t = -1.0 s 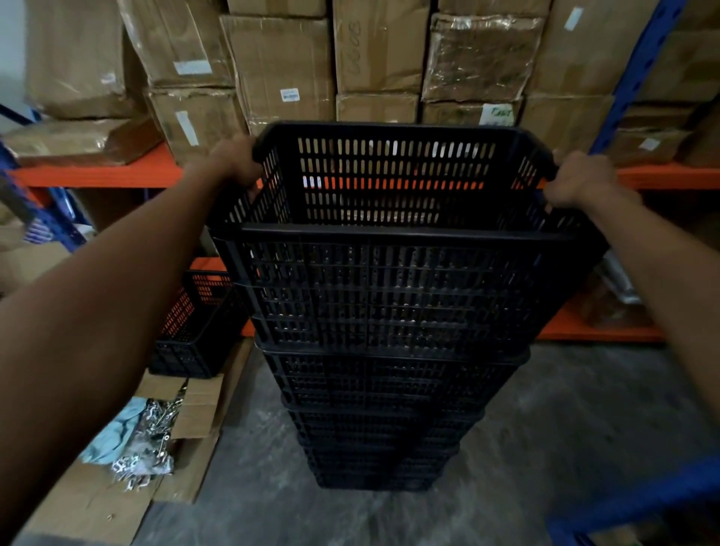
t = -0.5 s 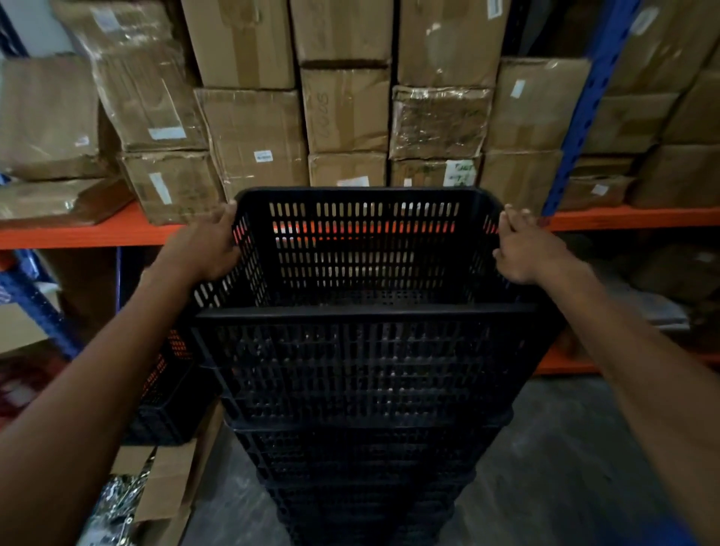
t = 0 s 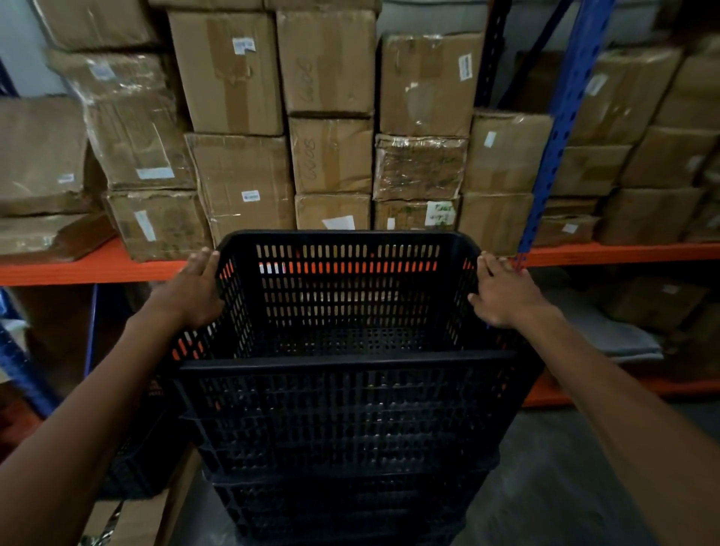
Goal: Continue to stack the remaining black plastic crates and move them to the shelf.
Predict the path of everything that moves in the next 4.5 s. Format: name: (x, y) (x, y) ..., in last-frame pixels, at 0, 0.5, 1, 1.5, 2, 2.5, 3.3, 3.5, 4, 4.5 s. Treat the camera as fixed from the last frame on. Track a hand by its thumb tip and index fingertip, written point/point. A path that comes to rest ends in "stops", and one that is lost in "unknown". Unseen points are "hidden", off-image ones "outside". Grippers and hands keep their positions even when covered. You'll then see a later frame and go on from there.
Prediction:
black plastic crate: (144, 448) (144, 448) (144, 448) (144, 448) (144, 448) (154, 431) (13, 439) outside outside outside
left hand: (225, 296)/(212, 247) (122, 261)/(111, 246) outside outside (76, 439)/(55, 463) (95, 462)/(94, 458) outside unknown
right hand: (471, 294)/(484, 258) (268, 202)/(284, 191) outside (82, 388)/(101, 376) (150, 375)/(153, 362) (169, 368)/(170, 365) (106, 364)/(114, 344) (70, 313)/(85, 297) outside outside

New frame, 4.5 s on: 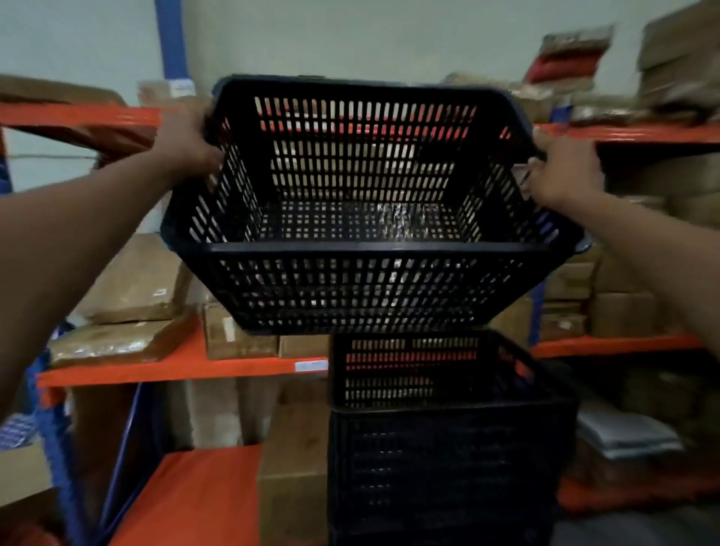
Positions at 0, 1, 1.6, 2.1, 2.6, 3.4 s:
black plastic crate: (369, 212) (457, 299) (434, 323) (453, 323) (450, 326) (452, 329)
left hand: (223, 162)/(227, 137) (333, 227)/(336, 216) unknown
right hand: (538, 163)/(540, 143) (563, 221)/(565, 210) (540, 253)/(542, 248) (538, 252)/(545, 246) (528, 251)/(528, 247) (523, 250)/(523, 248)

